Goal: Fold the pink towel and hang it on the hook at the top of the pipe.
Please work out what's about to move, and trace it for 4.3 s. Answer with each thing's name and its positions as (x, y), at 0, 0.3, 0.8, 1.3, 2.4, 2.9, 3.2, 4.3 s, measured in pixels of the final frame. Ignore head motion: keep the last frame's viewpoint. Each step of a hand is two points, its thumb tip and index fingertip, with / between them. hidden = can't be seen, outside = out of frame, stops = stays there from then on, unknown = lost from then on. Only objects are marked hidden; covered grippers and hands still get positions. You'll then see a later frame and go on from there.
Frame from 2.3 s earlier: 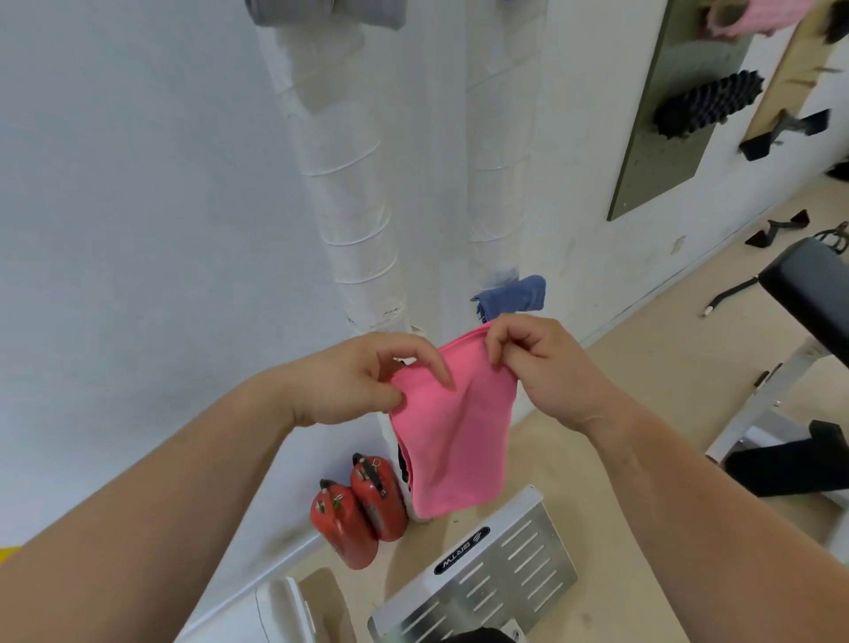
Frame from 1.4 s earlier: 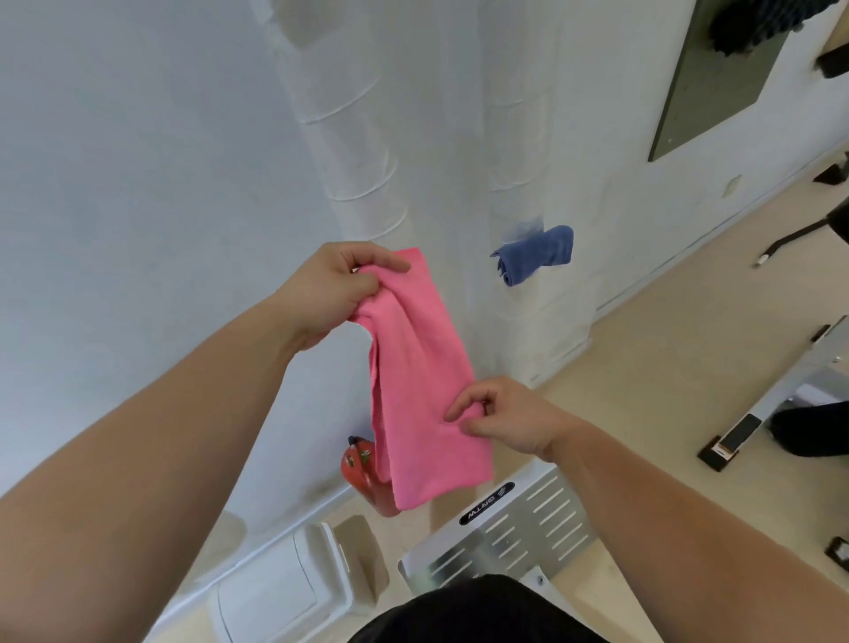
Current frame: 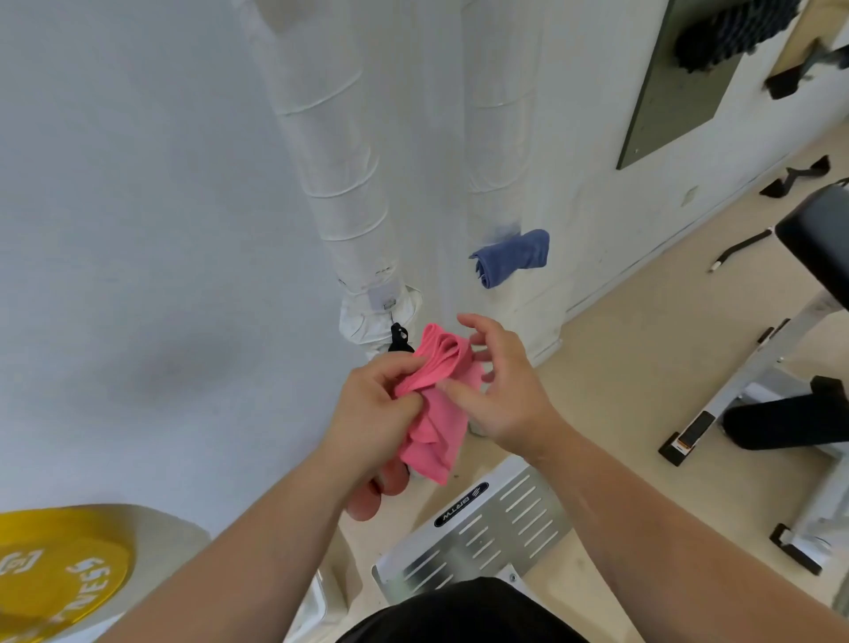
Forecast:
pink towel: (439, 398) (429, 412) (452, 377) (357, 312) outside outside outside outside
left hand: (412, 403)/(440, 364) (408, 384)/(428, 337) (413, 382)/(361, 330) (344, 354)/(325, 285) outside outside outside outside
right hand: (439, 380)/(452, 320) (453, 371)/(456, 292) (486, 335)/(489, 314) (384, 353)/(364, 276) outside outside outside outside

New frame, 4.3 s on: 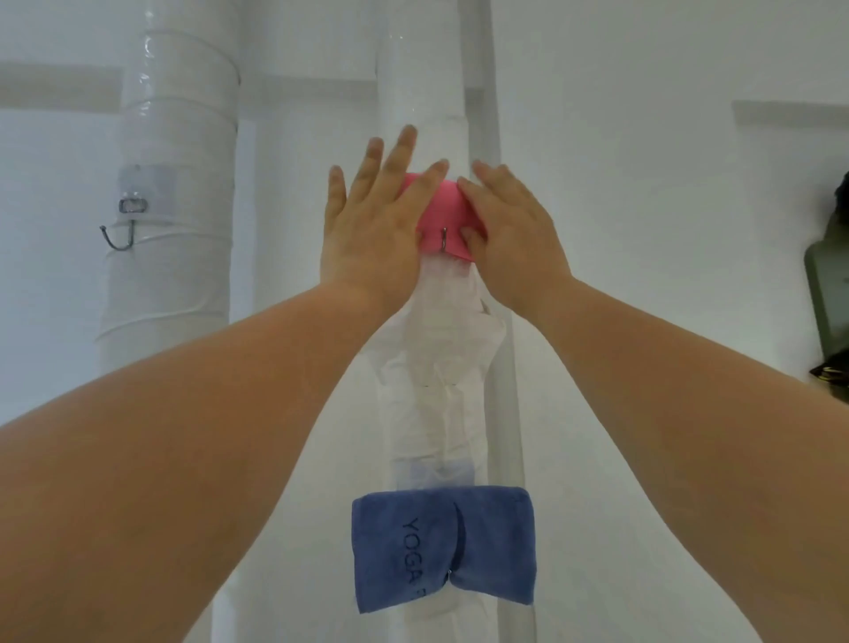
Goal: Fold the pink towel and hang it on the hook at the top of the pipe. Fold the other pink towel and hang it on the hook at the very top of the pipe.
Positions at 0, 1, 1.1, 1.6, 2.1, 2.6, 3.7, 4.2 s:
left hand: (419, 221)/(434, 169) (423, 251)/(413, 178) (419, 253)/(405, 178) (358, 340)/(323, 247) outside/(58, 445) unknown
right hand: (469, 226)/(466, 177) (459, 246)/(467, 178) (460, 253)/(470, 180) (421, 321)/(447, 235) (128, 624)/(226, 495) unknown

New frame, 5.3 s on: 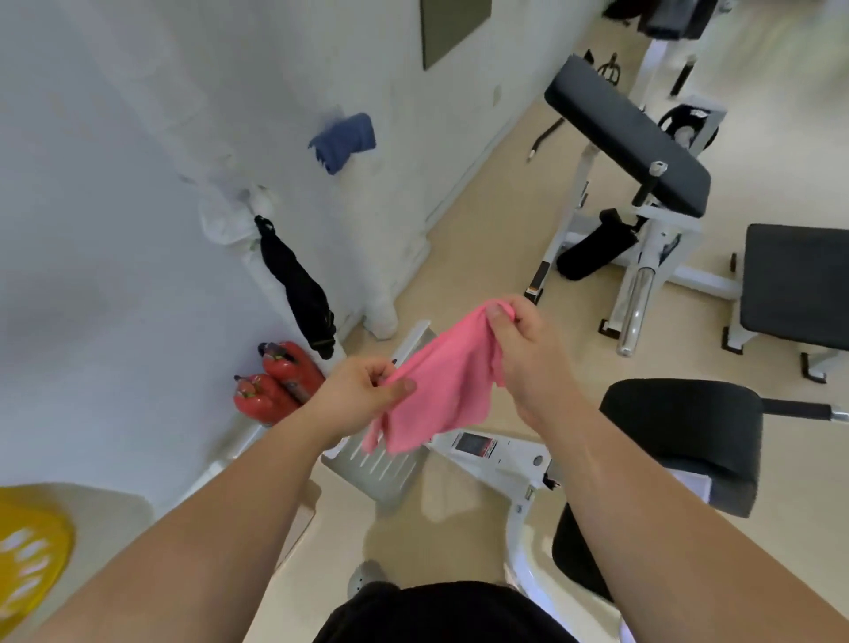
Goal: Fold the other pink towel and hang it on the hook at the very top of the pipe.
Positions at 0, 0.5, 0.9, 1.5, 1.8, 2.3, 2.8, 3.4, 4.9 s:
pink towel: (444, 379) (246, 432) (154, 463) (134, 408) (67, 465) (55, 450) (43, 507) (43, 500) (128, 412)
left hand: (415, 382)/(389, 399) (207, 392)/(186, 414) (151, 408)/(136, 414) (63, 418)/(63, 417) (57, 401)/(54, 398) (32, 417)/(43, 422) (29, 434)/(40, 419) (27, 440)/(32, 434) outside/(5, 408)
right hand: (491, 307)/(482, 324) (310, 341)/(291, 324) (169, 380)/(160, 390) (181, 327)/(181, 315) (82, 389)/(61, 387) (53, 412)/(35, 409) (35, 433)/(48, 436) (20, 447)/(49, 407) (222, 312)/(191, 315)

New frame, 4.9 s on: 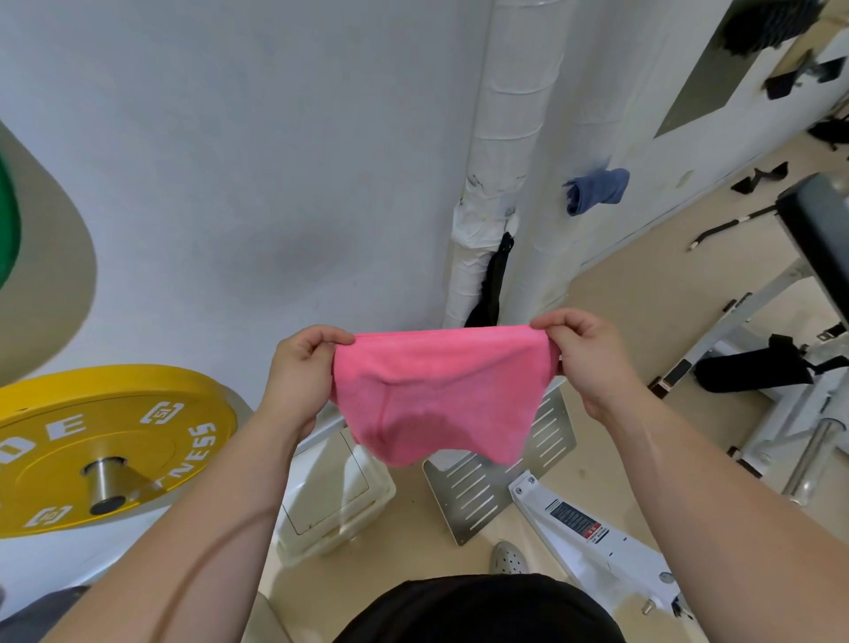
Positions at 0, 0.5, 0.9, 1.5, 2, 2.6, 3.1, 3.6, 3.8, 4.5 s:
pink towel: (444, 391) (418, 420) (434, 425) (432, 441) (413, 368) (471, 380) (487, 315) (536, 329) (569, 328) (645, 318)
left hand: (324, 350)/(352, 345) (405, 354)/(421, 333) (411, 362)/(423, 359) (438, 370)/(440, 368) (366, 333)/(382, 324) (440, 352)/(478, 306) (464, 269)/(520, 235) (447, 300)/(459, 250) (485, 321)/(494, 273) (661, 336)/(641, 291)
right hand: (553, 335)/(532, 328) (445, 365)/(427, 356) (421, 378)/(429, 375) (425, 370)/(457, 359) (459, 350)/(473, 352) (489, 297)/(506, 282) (508, 332)/(508, 311) (609, 357)/(596, 342) (640, 323)/(632, 320) (652, 313)/(645, 290)

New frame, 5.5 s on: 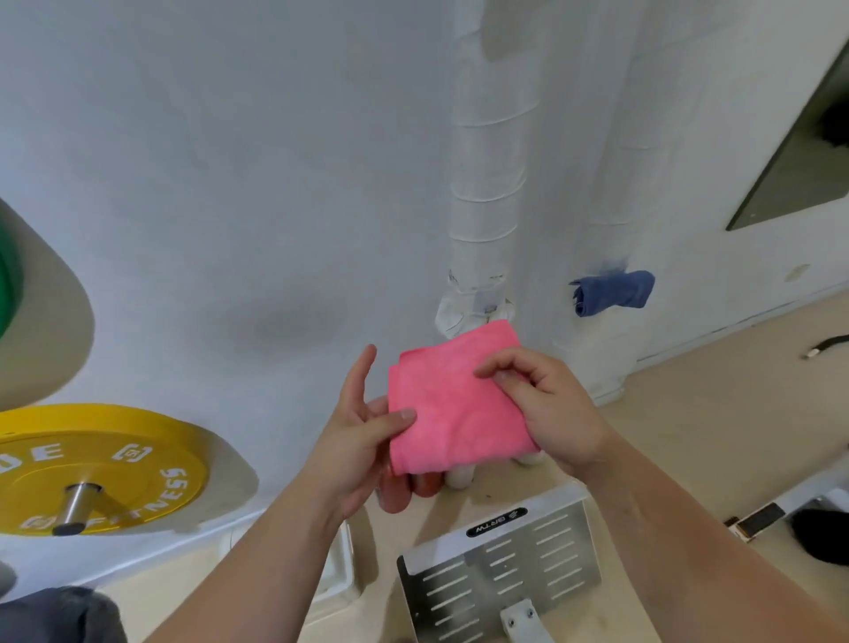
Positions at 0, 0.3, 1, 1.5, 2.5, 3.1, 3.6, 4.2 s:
pink towel: (458, 400) (422, 348) (456, 219) (609, 144) outside outside outside outside
left hand: (417, 419)/(378, 349) (402, 364)/(399, 316) (428, 231)/(432, 203) (568, 131)/(576, 96) outside outside unknown
right hand: (496, 376)/(476, 375) (446, 369)/(440, 323) (486, 238)/(476, 205) (638, 119)/(648, 91) outside outside unknown

